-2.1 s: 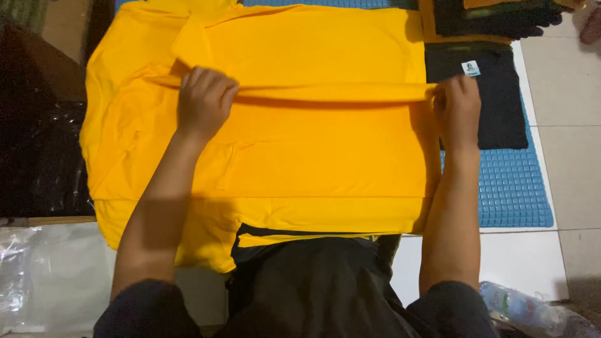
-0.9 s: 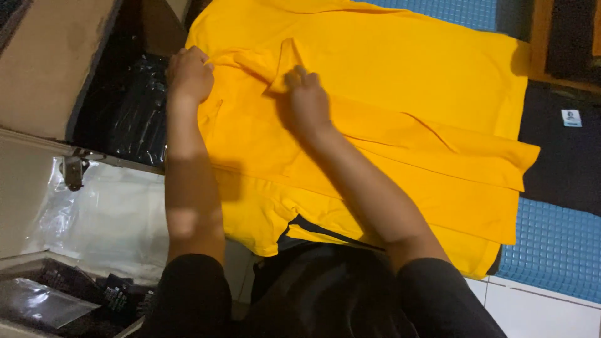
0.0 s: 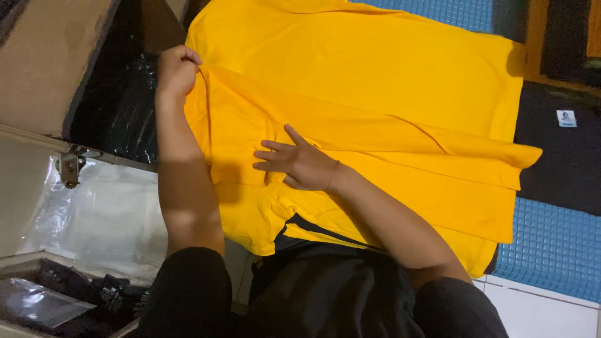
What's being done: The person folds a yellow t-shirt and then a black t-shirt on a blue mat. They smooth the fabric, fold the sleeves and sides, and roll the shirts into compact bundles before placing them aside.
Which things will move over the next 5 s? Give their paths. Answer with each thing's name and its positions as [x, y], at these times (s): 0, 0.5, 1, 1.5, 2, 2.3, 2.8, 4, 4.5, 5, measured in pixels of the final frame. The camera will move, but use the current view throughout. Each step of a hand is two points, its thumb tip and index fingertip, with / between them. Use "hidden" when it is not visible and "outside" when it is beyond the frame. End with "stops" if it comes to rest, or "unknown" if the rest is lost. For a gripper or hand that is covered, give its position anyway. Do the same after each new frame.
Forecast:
left hand: [190, 72]/[202, 64] [191, 69]/[207, 59] [303, 141]/[306, 133] [321, 119]/[321, 106] [276, 107]/[265, 80] [241, 100]/[208, 71] [209, 167]/[223, 154] [260, 102]/[245, 76] [318, 119]/[318, 97] [375, 113]/[368, 113]
right hand: [289, 173]/[256, 168] [313, 170]/[301, 145] [485, 178]/[489, 161] [491, 161]/[504, 151] [463, 144]/[486, 126] [474, 144]/[516, 133] [285, 175]/[282, 168] [314, 119]/[317, 95] [437, 136]/[435, 128] [468, 128]/[465, 129]

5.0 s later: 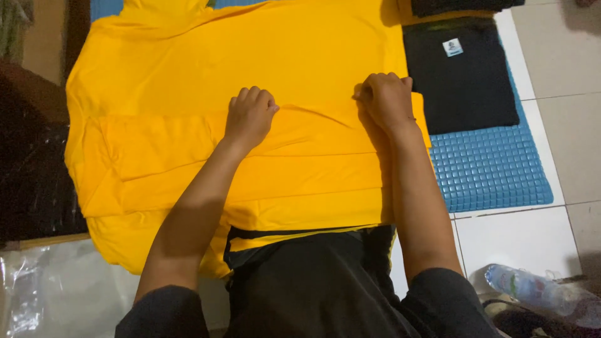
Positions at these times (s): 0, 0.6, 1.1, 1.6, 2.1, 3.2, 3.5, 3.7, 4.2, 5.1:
yellow t-shirt: [263, 155] [256, 156] [260, 153] [258, 155] [215, 160] [208, 160] [204, 160] [206, 160] [168, 160] [241, 138]
left hand: [275, 106]/[270, 109] [372, 107]/[369, 88] [418, 85]/[421, 87] [352, 138]/[346, 107] [250, 121]/[267, 123] [282, 138]/[268, 113] [281, 145]/[266, 116] [294, 175]/[285, 143] [149, 125]/[185, 111] [197, 141]/[193, 125]
right hand: [364, 90]/[362, 92] [428, 120]/[437, 109] [418, 125]/[419, 118] [424, 126]/[419, 113] [273, 152]/[275, 117] [289, 139]/[306, 111] [310, 149]/[327, 125] [310, 142]/[331, 138] [178, 146]/[175, 138] [284, 118]/[307, 118]

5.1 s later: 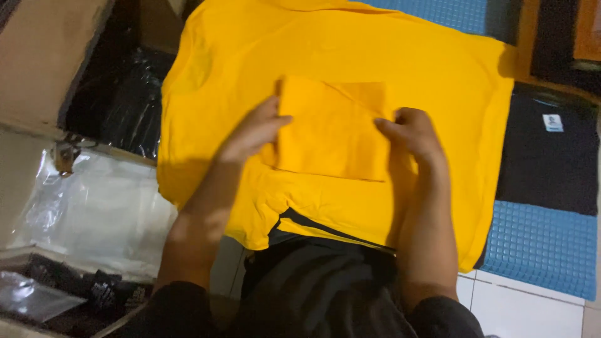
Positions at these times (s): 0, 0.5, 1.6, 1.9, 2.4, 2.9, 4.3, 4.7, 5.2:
yellow t-shirt: [331, 130] [354, 132] [351, 130] [367, 92] [376, 127] [371, 127] [558, 157] stops
yellow t-shirt: [343, 70] [343, 70] [343, 70] [343, 70] [343, 70] [343, 70] [343, 70] [349, 117] [345, 114]
left hand: [295, 117]/[291, 100] [316, 117]/[311, 99] [357, 153]/[342, 136] [331, 66]/[376, 61] [346, 140]/[330, 130] [347, 124]/[335, 118] [380, 236]/[398, 204] [304, 206]/[303, 199] [316, 203]/[308, 197]
right hand: [378, 126]/[396, 134] [377, 122]/[386, 100] [394, 145]/[410, 136] [407, 123]/[414, 122] [414, 160]/[428, 152] [411, 141]/[418, 147] [537, 206]/[540, 195] [438, 224]/[435, 221] [450, 213]/[441, 209]

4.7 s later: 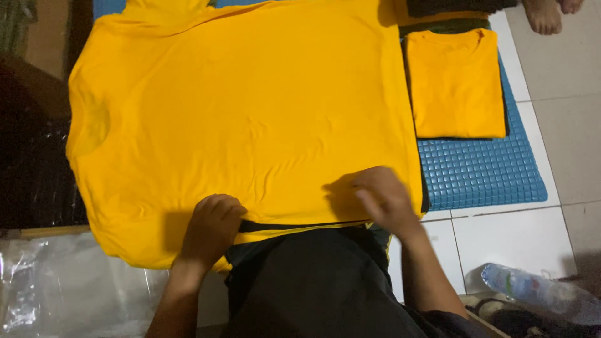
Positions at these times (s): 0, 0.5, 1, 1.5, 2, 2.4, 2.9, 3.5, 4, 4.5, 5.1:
yellow t-shirt: [254, 117] [226, 120] [228, 132] [236, 100] [238, 82] [233, 82] [236, 84] [241, 84] [233, 83] [239, 83] [257, 84]
left hand: [244, 216]/[241, 210] [248, 210]/[237, 207] [146, 260]/[134, 242] [58, 119]/[58, 101] [86, 123]/[73, 125] [56, 159]/[62, 157] [65, 164]/[68, 170] [66, 165]/[74, 179] [131, 124]/[111, 118] [236, 131]/[230, 103] [149, 86]/[125, 70]
right hand: [357, 188]/[353, 186] [373, 172]/[363, 172] [416, 189]/[401, 184] [414, 98]/[410, 93] [393, 84]/[411, 62] [402, 113]/[421, 88] [407, 118]/[426, 95] [405, 127]/[420, 107] [387, 96]/[405, 79] [346, 101]/[369, 74] [180, 77]/[199, 67]

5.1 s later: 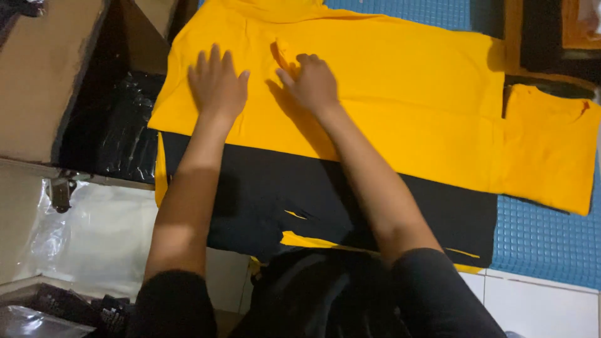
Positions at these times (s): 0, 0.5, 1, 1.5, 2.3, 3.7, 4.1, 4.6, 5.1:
yellow t-shirt: [338, 94] [347, 95] [342, 97] [330, 92] [330, 90] [310, 141] [321, 148] [315, 161] [332, 175]
left hand: [247, 71]/[228, 49] [230, 29]/[222, 12] [180, 94]/[195, 92] [290, 125]/[276, 88] [181, 133]/[192, 103] [323, 62]/[324, 53] [308, 62]/[309, 59] [294, 145]/[293, 137] [189, 83]/[185, 71]
right hand: [278, 70]/[295, 64] [296, 49]/[309, 58] [277, 125]/[274, 123] [391, 122]/[406, 93] [482, 181]/[479, 154] [450, 92]/[480, 87] [509, 102]/[517, 100] [491, 183]/[485, 177] [283, 86]/[302, 92]

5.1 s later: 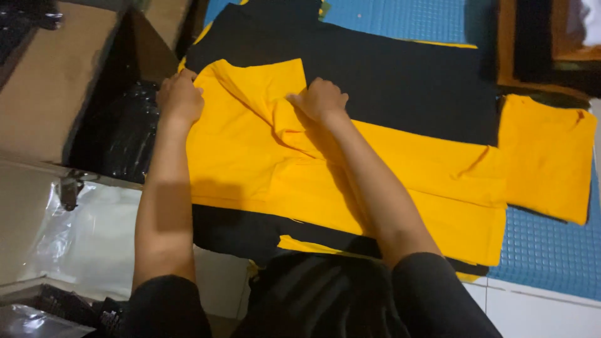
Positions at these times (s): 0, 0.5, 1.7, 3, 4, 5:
yellow t-shirt: [333, 178] [320, 176] [328, 171] [322, 169] [332, 171] [332, 173]
left hand: [198, 89]/[194, 77] [176, 92]/[185, 89] [289, 158]/[296, 149] [304, 144]/[309, 125] [215, 192]/[221, 190] [245, 129]/[225, 108]
right hand: [286, 91]/[304, 97] [270, 101]/[282, 98] [510, 201]/[505, 188] [399, 167]/[418, 141] [277, 191]/[266, 182] [301, 145]/[304, 124]

